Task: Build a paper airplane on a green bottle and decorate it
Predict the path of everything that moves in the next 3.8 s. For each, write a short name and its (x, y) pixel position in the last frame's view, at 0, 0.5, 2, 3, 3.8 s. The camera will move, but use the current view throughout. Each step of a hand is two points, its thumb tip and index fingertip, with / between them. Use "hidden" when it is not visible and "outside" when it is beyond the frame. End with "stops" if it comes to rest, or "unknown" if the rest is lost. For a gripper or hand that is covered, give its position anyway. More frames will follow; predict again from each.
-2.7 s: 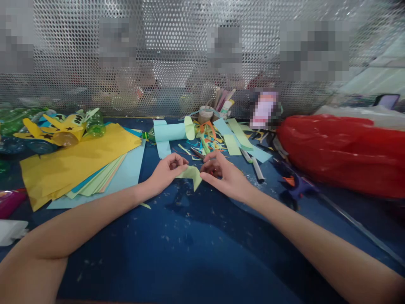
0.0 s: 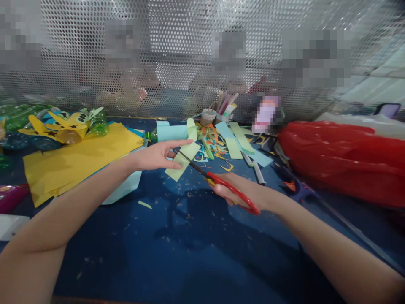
red and yellow scissors: (219, 183) (219, 183) (236, 161) (239, 166) (239, 166)
light green paper piece: (182, 160) (182, 161) (176, 164) (183, 189) (190, 185)
light green paper piece: hidden hidden hidden (198, 173) (193, 180)
left hand: (183, 168)/(195, 140) (183, 169)/(195, 141) (179, 170)/(190, 147) (190, 188)/(203, 160) (196, 166)/(197, 163)
right hand: (211, 189)/(220, 196) (209, 189)/(220, 195) (230, 162)/(240, 165) (205, 173)/(206, 163) (197, 179)/(199, 176)

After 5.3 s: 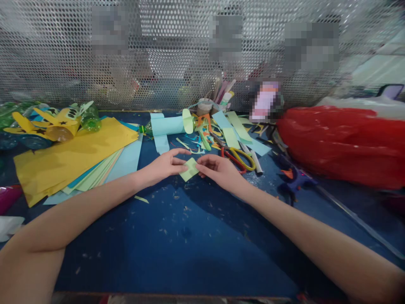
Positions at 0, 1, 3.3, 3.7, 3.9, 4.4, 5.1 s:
red and yellow scissors: (235, 155) (235, 155) (234, 138) (220, 158) (221, 163) (216, 169) (215, 169)
light green paper piece: (189, 170) (191, 168) (177, 147) (174, 138) (176, 139) (180, 149) (180, 149)
light green paper piece: (189, 170) (191, 168) (177, 147) (174, 138) (176, 139) (180, 149) (180, 149)
left hand: (191, 168)/(192, 155) (190, 167)/(192, 158) (177, 149)/(176, 135) (174, 140)/(174, 124) (175, 141)/(174, 120) (178, 150)/(179, 121) (178, 151)/(180, 122)
right hand: (194, 166)/(197, 166) (200, 156)/(198, 163) (222, 143)/(219, 149) (211, 162)/(219, 172) (210, 168)/(227, 179) (205, 175)/(223, 182) (206, 175)/(224, 182)

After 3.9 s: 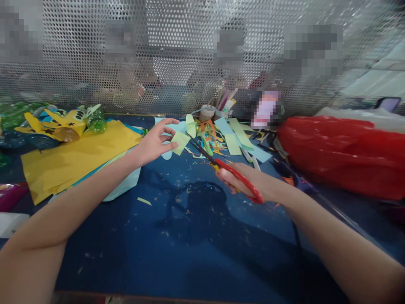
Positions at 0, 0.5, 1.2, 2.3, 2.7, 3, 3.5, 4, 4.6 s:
red and yellow scissors: (224, 167) (219, 173) (219, 173) (235, 158) (239, 155) (234, 157) (239, 159) stops
light green paper piece: (180, 143) (183, 152) (184, 153) (206, 131) (211, 129) (200, 158) (194, 165) (193, 165) (193, 182)
light green paper piece: (180, 143) (183, 152) (184, 153) (206, 131) (211, 129) (204, 153) (204, 162) (212, 155) (211, 161)
left hand: (179, 145)/(179, 125) (182, 154)/(184, 126) (182, 155)/(184, 127) (207, 128)/(200, 121) (211, 127)/(208, 123) (203, 152)/(201, 150) (194, 177)/(197, 165) (193, 171)/(196, 169) (193, 188)/(193, 181)
right hand: (213, 172)/(229, 184) (209, 179)/(225, 186) (209, 179)/(226, 187) unknown

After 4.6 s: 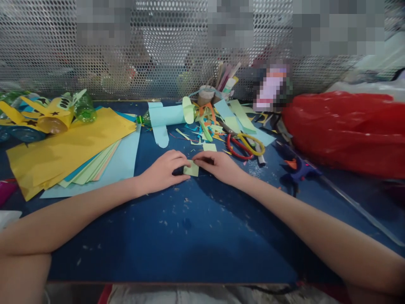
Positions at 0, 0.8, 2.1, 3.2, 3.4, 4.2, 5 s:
left hand: (191, 177)/(191, 169) (188, 169)/(189, 167) (185, 168)/(182, 171) (187, 170)/(189, 170) (187, 169)/(189, 170) stops
right hand: (195, 161)/(192, 163) (192, 170)/(194, 172) (195, 169)/(196, 171) stops

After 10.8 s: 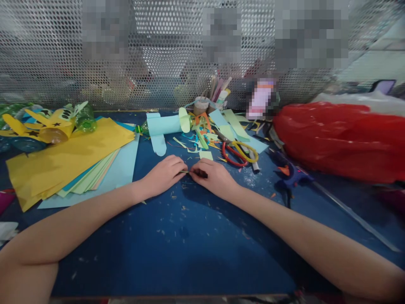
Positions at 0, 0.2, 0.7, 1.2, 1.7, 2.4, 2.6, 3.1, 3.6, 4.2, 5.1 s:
left hand: (188, 173)/(187, 173) (188, 172)/(187, 172) (192, 185)/(194, 174) (188, 165)/(184, 158) (190, 166)/(189, 167) (189, 167)/(187, 167) (189, 166)/(187, 166) (187, 162)/(186, 161) (190, 165)/(188, 161) (188, 163)/(185, 160) (186, 162)/(184, 160)

